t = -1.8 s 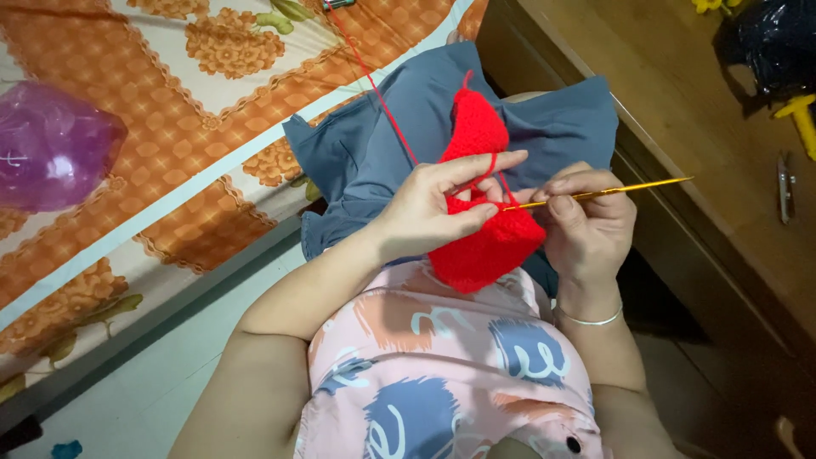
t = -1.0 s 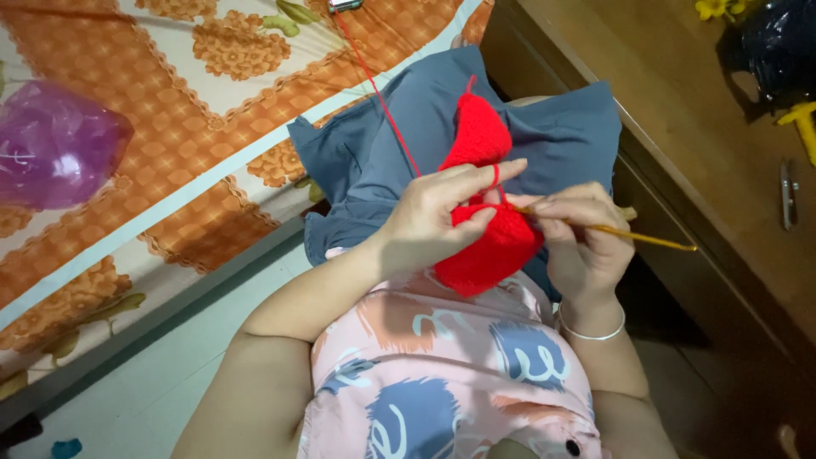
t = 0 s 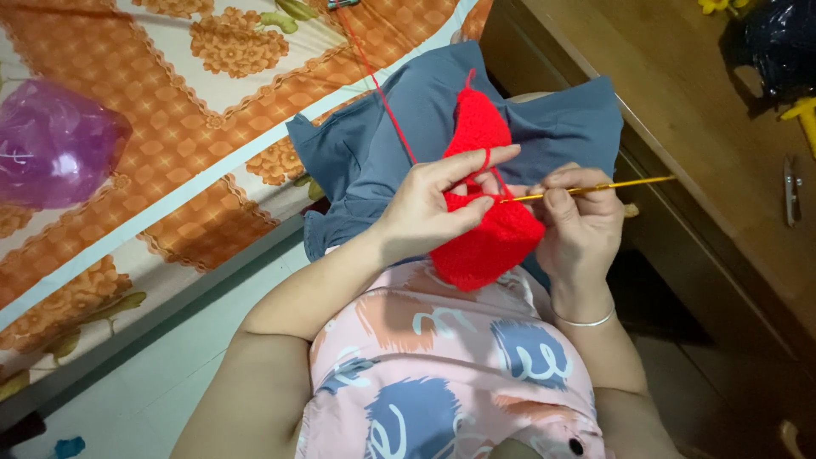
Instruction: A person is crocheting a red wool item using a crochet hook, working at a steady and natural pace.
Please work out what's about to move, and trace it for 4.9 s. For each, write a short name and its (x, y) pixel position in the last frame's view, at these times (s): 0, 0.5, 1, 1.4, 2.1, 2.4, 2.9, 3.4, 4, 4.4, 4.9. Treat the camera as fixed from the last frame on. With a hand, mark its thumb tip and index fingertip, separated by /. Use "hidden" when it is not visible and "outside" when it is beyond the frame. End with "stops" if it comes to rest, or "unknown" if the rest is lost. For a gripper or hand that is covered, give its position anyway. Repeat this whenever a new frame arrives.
red crocheted wool piece: (487, 228) (489, 229) (482, 225) (475, 223) (485, 225) (488, 221) (484, 228) (479, 223) (491, 212) (490, 215) (480, 220)
gold crochet hook: (584, 189) (604, 216) (555, 254) (551, 243) (577, 204) (590, 220) (579, 259) (566, 241) (553, 178) (575, 202) (603, 212)
left hand: (490, 203)/(512, 152) (491, 201)/(516, 151) (496, 197)/(497, 136) (499, 197)/(515, 141) (502, 201)/(528, 162) (501, 201)/(519, 163) (496, 246)/(513, 194) (505, 201)/(513, 149) (494, 186)/(516, 167) (522, 192)/(517, 131) (504, 198)/(518, 144)
right hand: (559, 184)/(558, 186) (550, 199)/(549, 200) (512, 210)/(510, 213) (513, 218)/(517, 222) (558, 199)/(557, 190) (561, 206)/(561, 196) (537, 243)/(538, 241) (521, 228)/(527, 220) (543, 170)/(545, 153) (538, 188)/(547, 182) (567, 197)/(563, 188)

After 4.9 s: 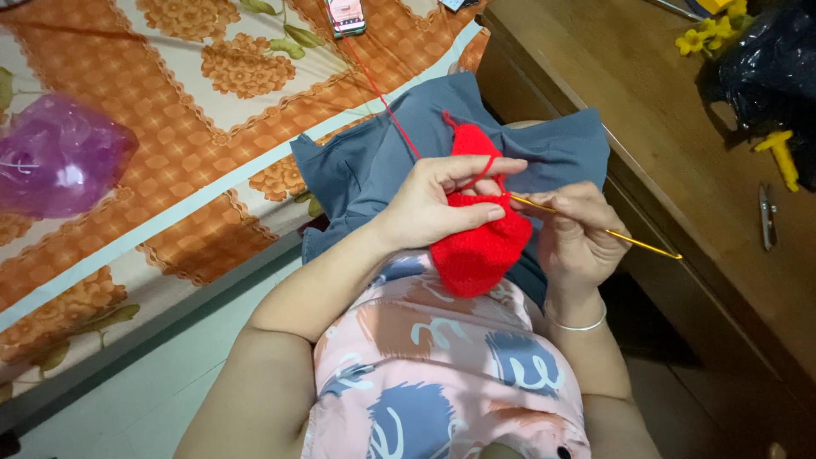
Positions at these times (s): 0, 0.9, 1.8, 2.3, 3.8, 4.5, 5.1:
red crocheted wool piece: (479, 232) (482, 240) (497, 250) (497, 235) (493, 242) (494, 244) (503, 246)
gold crochet hook: (594, 227) (583, 212) (622, 242) (585, 209) (613, 219) (604, 212) (612, 258)
left hand: (502, 212)/(516, 162) (529, 223)/(560, 186) (518, 239)/(541, 231) (513, 219)/(539, 164) (511, 230)/(544, 182) (511, 231)/(546, 184) (506, 221)/(544, 192)
right hand: (561, 213)/(557, 205) (578, 212)/(575, 203) (588, 237)/(593, 232) (570, 206)/(569, 198) (592, 214)/(584, 208) (591, 209)/(582, 196) (552, 223)/(549, 222)

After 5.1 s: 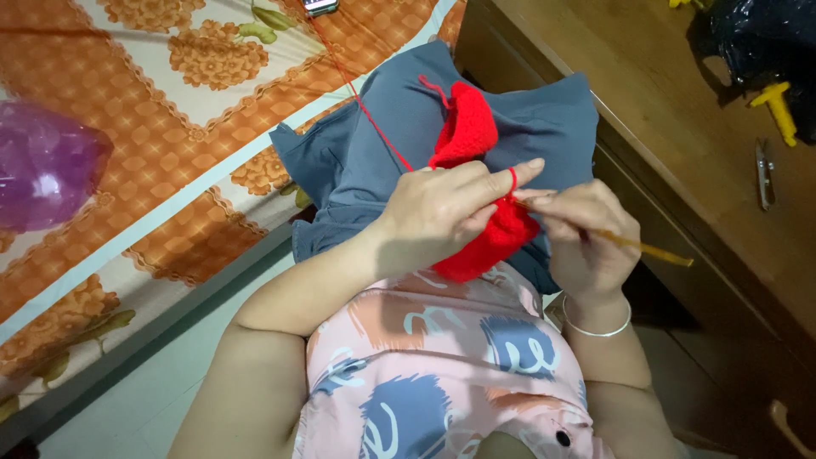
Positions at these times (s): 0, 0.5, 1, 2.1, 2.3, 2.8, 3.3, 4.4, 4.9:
red crocheted wool piece: (488, 229) (481, 224) (480, 225) (461, 230) (404, 273) (401, 252) (463, 179) (473, 187) (475, 187)
gold crochet hook: (602, 235) (603, 191) (604, 197) (563, 248) (484, 262) (485, 231) (569, 150) (595, 149) (611, 164)
left hand: (490, 204)/(527, 170) (493, 204)/(520, 150) (494, 206)/(522, 151) (468, 213)/(490, 165) (414, 251)/(424, 204) (408, 235)/(420, 189) (488, 164)/(512, 86) (495, 174)/(520, 107) (493, 169)/(521, 105)
right hand: (538, 202)/(535, 202) (570, 182)/(563, 179) (567, 188)/(559, 185) (505, 211)/(501, 213) (448, 245)/(440, 244) (452, 220)/(444, 221) (555, 147)/(551, 138) (566, 145)/(557, 141) (568, 152)/(559, 152)

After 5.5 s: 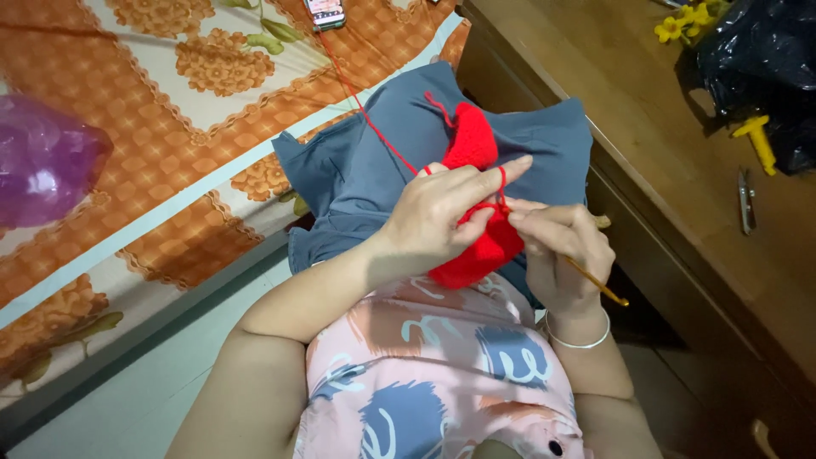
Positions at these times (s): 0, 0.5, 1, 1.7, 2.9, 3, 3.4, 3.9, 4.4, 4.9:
gold crochet hook: (565, 258) (591, 206) (597, 211) (590, 241) (594, 206) (600, 212) (571, 252) (539, 246) (564, 263) (578, 213)
left hand: (491, 208)/(518, 166) (491, 208)/(507, 143) (491, 210)/(510, 145) (491, 205)/(505, 138) (488, 212)/(506, 146) (490, 212)/(507, 145) (490, 209)/(508, 142) (500, 201)/(500, 129) (489, 198)/(511, 145) (492, 201)/(520, 150)
right hand: (520, 220)/(514, 219) (563, 196)/(557, 192) (565, 200)/(555, 198) (536, 201)/(530, 207) (566, 195)/(558, 192) (561, 197)/(555, 195) (529, 215)/(523, 213) (514, 206)/(502, 212) (535, 233)/(529, 235) (572, 211)/(565, 199)

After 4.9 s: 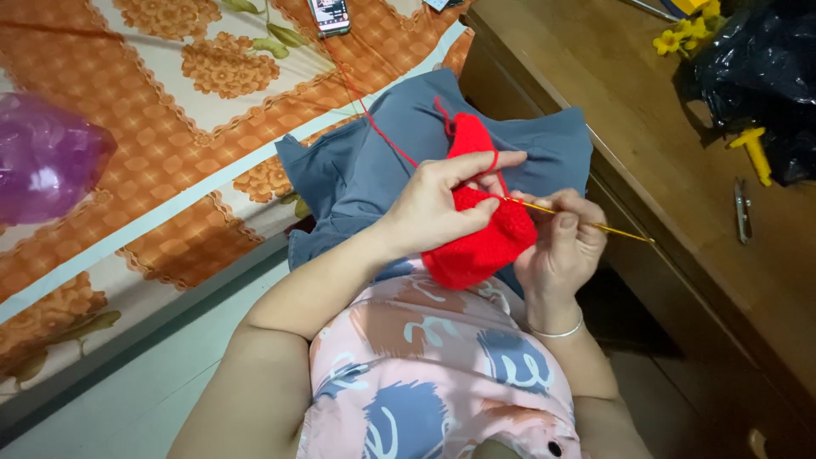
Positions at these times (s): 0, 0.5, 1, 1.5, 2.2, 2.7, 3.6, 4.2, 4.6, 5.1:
red crocheted wool piece: (481, 231) (486, 235) (484, 227) (478, 232) (464, 236) (473, 231) (434, 199) (433, 199) (467, 184) (430, 189)
gold crochet hook: (578, 219) (562, 247) (554, 204) (593, 227) (600, 209) (569, 188) (474, 121) (439, 106) (443, 81) (418, 93)
left hand: (494, 206)/(522, 156) (501, 202)/(522, 177) (496, 202)/(501, 157) (512, 217)/(515, 152) (486, 236)/(527, 189) (511, 214)/(534, 156) (425, 136)/(441, 101) (385, 117)/(398, 90) (402, 115)/(402, 89) (379, 119)/(376, 90)
right hand: (571, 217)/(565, 205) (523, 208)/(533, 206) (549, 196)/(555, 181) (556, 213)/(553, 207) (580, 204)/(560, 211) (560, 185)/(548, 181) (449, 226)/(465, 212) (483, 199)/(496, 181) (525, 140)/(524, 121) (411, 225)/(398, 209)

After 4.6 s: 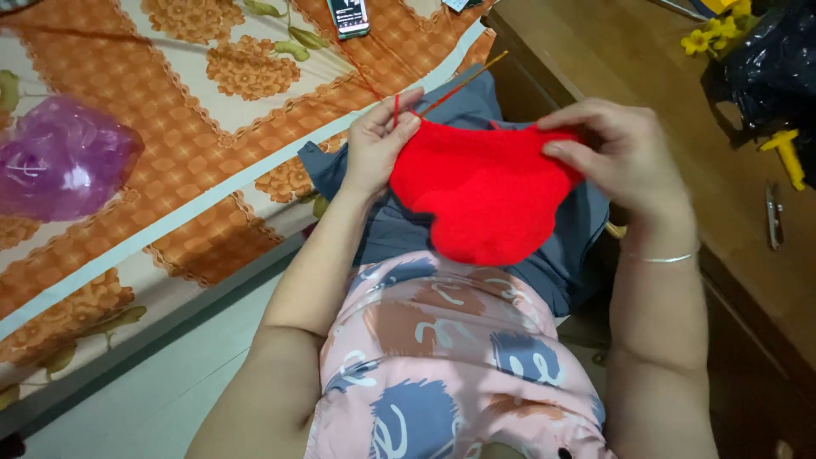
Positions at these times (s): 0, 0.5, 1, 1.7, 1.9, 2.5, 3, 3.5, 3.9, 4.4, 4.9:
red crocheted wool piece: (485, 189) (446, 193) (447, 191) (457, 207) (470, 215) (559, 195) (485, 163) (492, 226) (502, 227) (504, 231) (539, 240)
gold crochet hook: (462, 85) (436, 97) (430, 87) (520, 154) (544, 174) (739, 158) (611, 214) (626, 233) (614, 225) (618, 219) (652, 188)
left hand: (419, 119)/(420, 93) (396, 123)/(393, 94) (394, 114)/(396, 95) (448, 145)/(462, 118) (478, 155)/(498, 115) (661, 144)/(736, 87) (568, 204)/(591, 172) (578, 205)/(612, 190) (532, 273)/(593, 189) (523, 256)/(582, 185) (471, 197)/(547, 178)
right hand: (544, 146)/(544, 126) (426, 229)/(414, 213) (441, 198)/(446, 155) (466, 200)/(466, 150) (499, 226)/(483, 198) (585, 186)/(590, 175) (598, 219)/(584, 198) (589, 226)/(596, 219) (589, 227)/(595, 224) (596, 222)/(601, 219) (621, 203)/(627, 197)

